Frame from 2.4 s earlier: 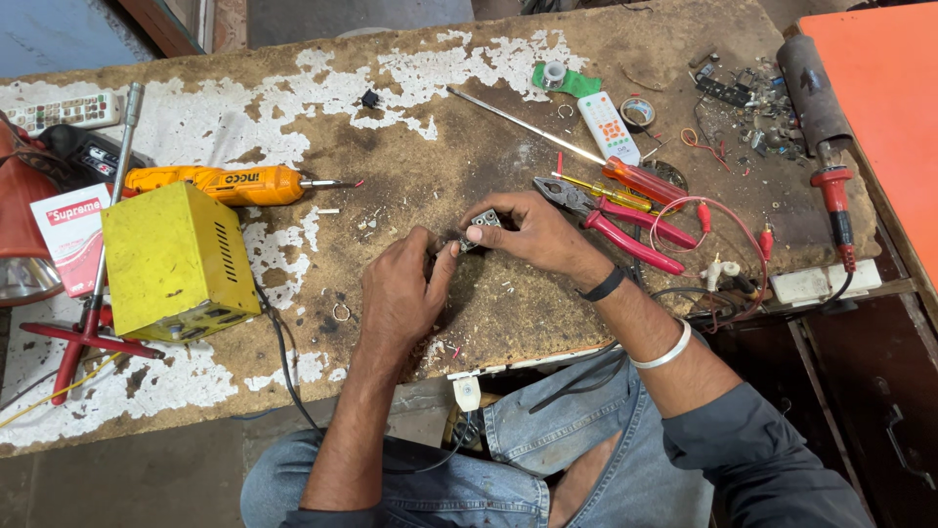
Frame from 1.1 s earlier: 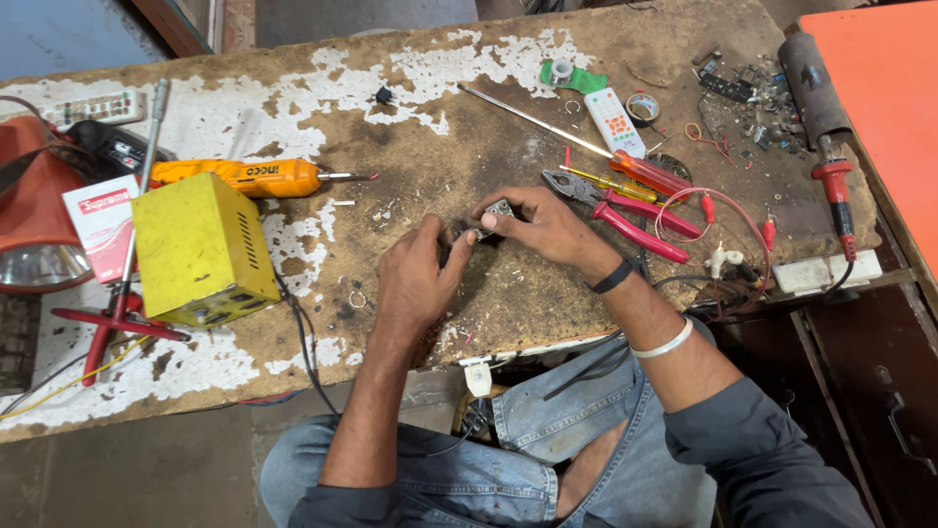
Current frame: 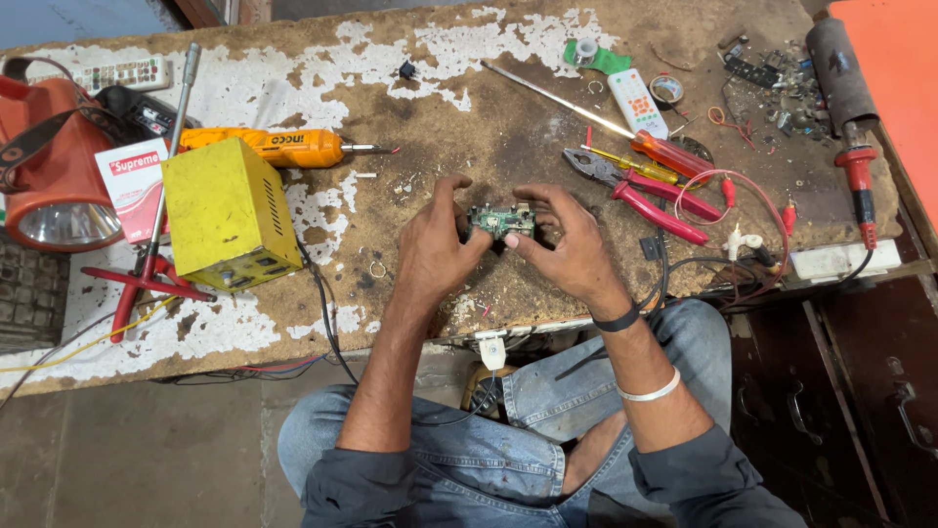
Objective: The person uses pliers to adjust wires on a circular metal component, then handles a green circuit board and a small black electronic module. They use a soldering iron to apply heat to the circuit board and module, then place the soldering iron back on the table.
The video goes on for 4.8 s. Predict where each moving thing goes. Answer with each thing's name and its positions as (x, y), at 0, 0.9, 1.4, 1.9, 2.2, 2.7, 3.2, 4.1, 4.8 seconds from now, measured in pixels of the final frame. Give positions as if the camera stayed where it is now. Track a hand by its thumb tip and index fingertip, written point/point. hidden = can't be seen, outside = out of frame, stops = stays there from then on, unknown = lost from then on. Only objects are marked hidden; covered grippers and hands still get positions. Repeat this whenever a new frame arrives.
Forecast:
left hand: (479, 234)/(462, 181) (457, 209)/(451, 181) (458, 203)/(458, 182) (475, 214)/(471, 192) (485, 229)/(480, 197) (498, 240)/(486, 211) (511, 229)/(473, 219) (501, 231)/(482, 204) (502, 239)/(487, 220)
right hand: (507, 240)/(519, 190) (521, 243)/(509, 219) (514, 245)/(512, 218) (513, 245)/(512, 224) (510, 248)/(512, 223) (512, 252)/(512, 226) (504, 259)/(509, 223) (516, 233)/(521, 210) (516, 237)/(523, 212)

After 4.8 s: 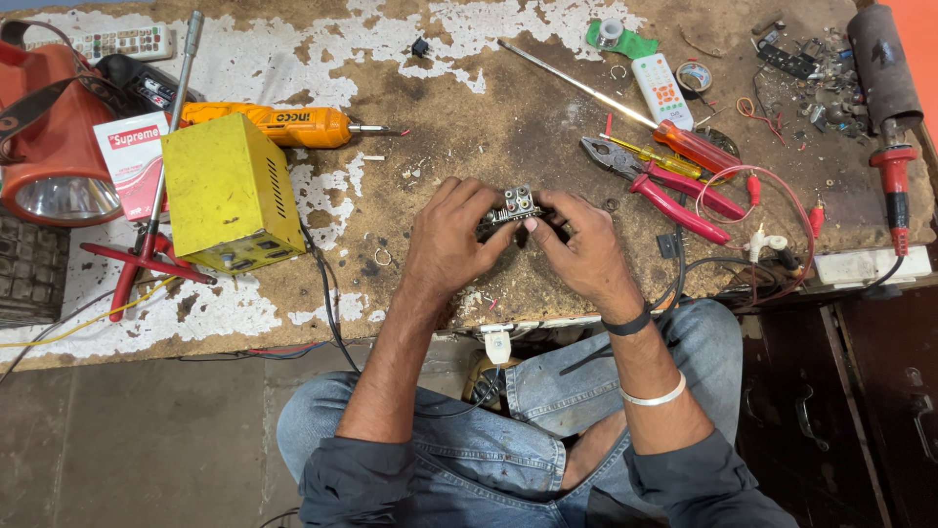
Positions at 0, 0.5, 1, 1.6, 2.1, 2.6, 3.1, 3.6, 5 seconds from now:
green circuit board: (509, 211) (514, 212) (524, 214) (501, 218) (506, 216) (512, 205) (526, 191) (518, 201) (505, 195)
left hand: (512, 225)/(498, 205) (506, 236)/(501, 214) (521, 233)/(500, 211) (524, 226)/(502, 214) (529, 235)/(498, 201) (517, 230)/(494, 187) (520, 225)/(500, 181) (518, 216)/(501, 176) (487, 193)/(478, 161)
right hand: (528, 223)/(535, 197) (518, 231)/(541, 164) (525, 220)/(532, 186) (525, 222)/(530, 176) (530, 228)/(526, 201) (539, 211)/(540, 194) (551, 199)/(550, 193) (553, 200)/(545, 205) (525, 223)/(538, 203)

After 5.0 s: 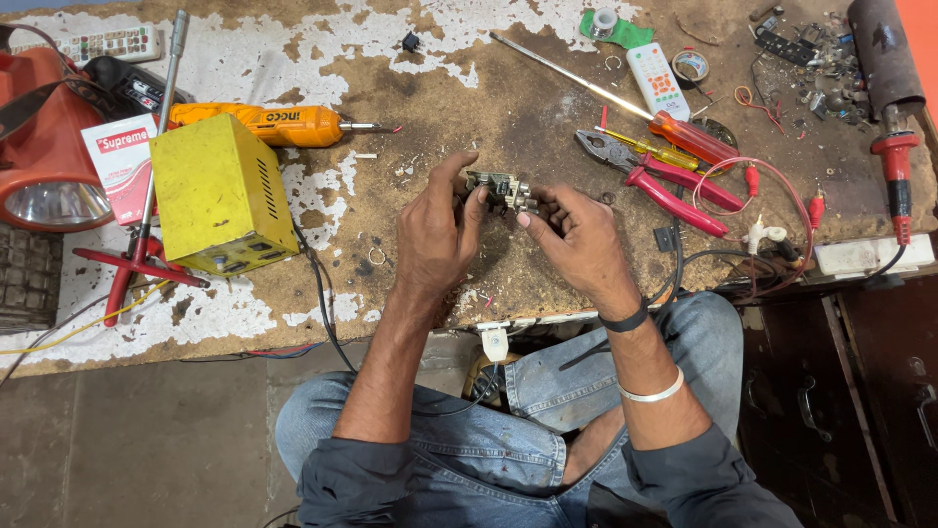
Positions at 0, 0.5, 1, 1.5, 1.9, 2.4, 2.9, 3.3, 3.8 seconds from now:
left hand: (482, 189)/(471, 157) (480, 190)/(470, 161) (469, 184)/(461, 166) (465, 185)/(460, 174) (465, 194)/(462, 182) (479, 203)/(474, 188) (480, 201)/(473, 186) stops

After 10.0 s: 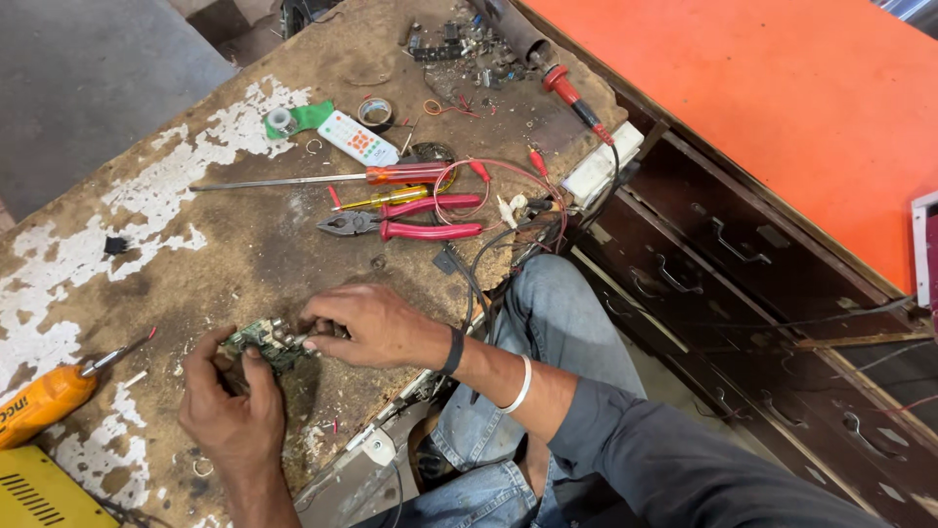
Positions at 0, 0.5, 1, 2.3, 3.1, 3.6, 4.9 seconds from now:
green circuit board: (267, 345) (267, 339) (290, 329) (291, 345) (321, 355) (316, 348) (293, 355)
left hand: (245, 348)/(227, 332) (246, 344)/(224, 330) (271, 345)/(254, 349) (286, 363)/(259, 331) (344, 382)/(299, 340) (348, 381)/(318, 345) (267, 361)/(263, 333)
right hand: (311, 347)/(310, 324) (304, 339)/(307, 317) (302, 310)/(302, 294) (301, 351)/(285, 314) (305, 340)/(302, 317) (304, 340)/(306, 318) (291, 339)/(307, 328)

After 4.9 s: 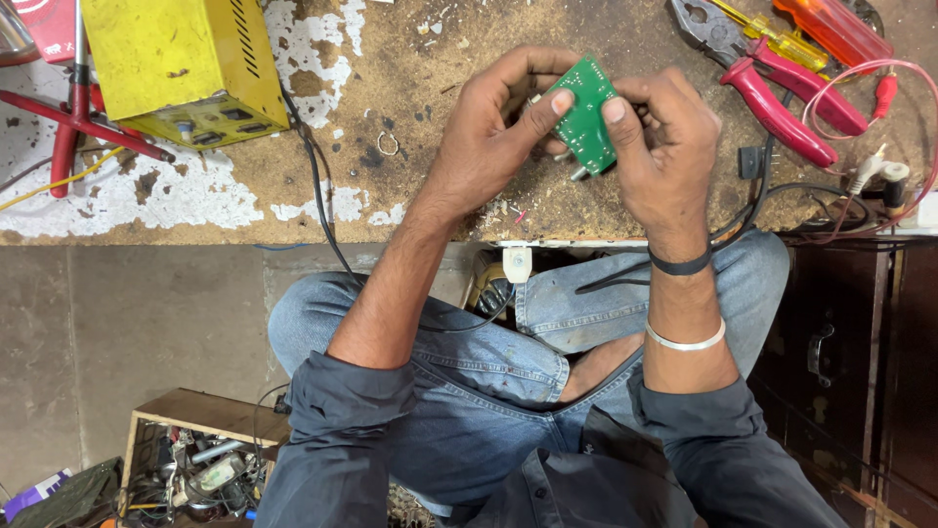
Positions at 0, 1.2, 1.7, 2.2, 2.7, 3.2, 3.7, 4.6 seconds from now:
green circuit board: (585, 116) (571, 126) (563, 135) (566, 131) (565, 130) (574, 135) stops
red-handled soldering iron: outside outside outside outside outside (921, 156) (759, 103) (718, 130)
left hand: (567, 99)/(577, 62) (551, 113)/(581, 69) (542, 120)/(572, 77) (549, 118)/(574, 77) (546, 119)/(574, 78) (565, 127)/(581, 79) (581, 120)/(574, 58) (560, 129)/(579, 66)
right hand: (606, 98)/(614, 99) outside outside outside outside unknown

